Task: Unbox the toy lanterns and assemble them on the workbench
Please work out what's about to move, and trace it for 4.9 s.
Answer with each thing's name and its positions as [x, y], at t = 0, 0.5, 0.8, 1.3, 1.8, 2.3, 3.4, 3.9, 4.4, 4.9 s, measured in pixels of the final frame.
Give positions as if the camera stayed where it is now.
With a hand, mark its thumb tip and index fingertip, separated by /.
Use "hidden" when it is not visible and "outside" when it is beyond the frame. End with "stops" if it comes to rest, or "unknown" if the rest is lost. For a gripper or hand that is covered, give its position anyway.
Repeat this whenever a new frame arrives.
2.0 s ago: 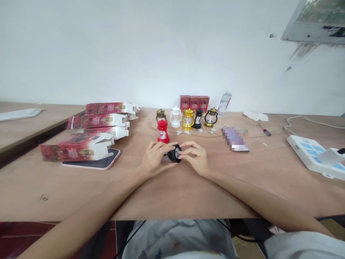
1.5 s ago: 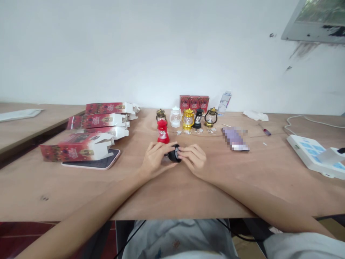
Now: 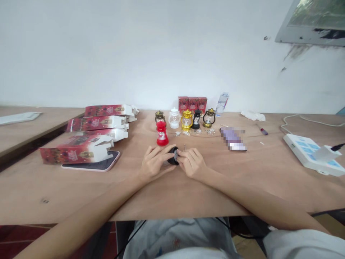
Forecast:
black toy lantern: [168, 155] [168, 155] [168, 155] [162, 168] [161, 178] [161, 178] [168, 152] stops
left hand: [175, 161]/[173, 155] [175, 160]/[173, 152] [175, 160]/[174, 151] [173, 172]/[170, 156] [173, 179]/[173, 164] [176, 179]/[174, 165] [178, 160]/[174, 141] [177, 157]/[177, 145] stops
right hand: [178, 159]/[177, 160] [179, 159]/[176, 159] [178, 160]/[176, 159] [175, 174]/[173, 164] [174, 187]/[175, 171] [177, 188]/[176, 173] [186, 146]/[183, 146] [180, 153]/[179, 154] stops

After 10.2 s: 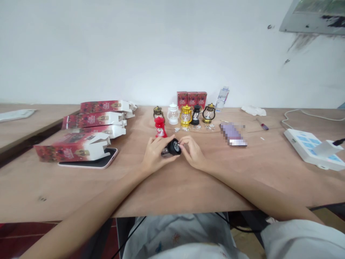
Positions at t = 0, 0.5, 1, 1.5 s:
left hand: [178, 153]/[176, 137] [176, 152]/[176, 136] [177, 155]/[188, 149] [175, 156]/[188, 153]
right hand: [182, 146]/[180, 147] [185, 141]/[183, 141] [178, 157]/[180, 156] [178, 151]/[180, 155]

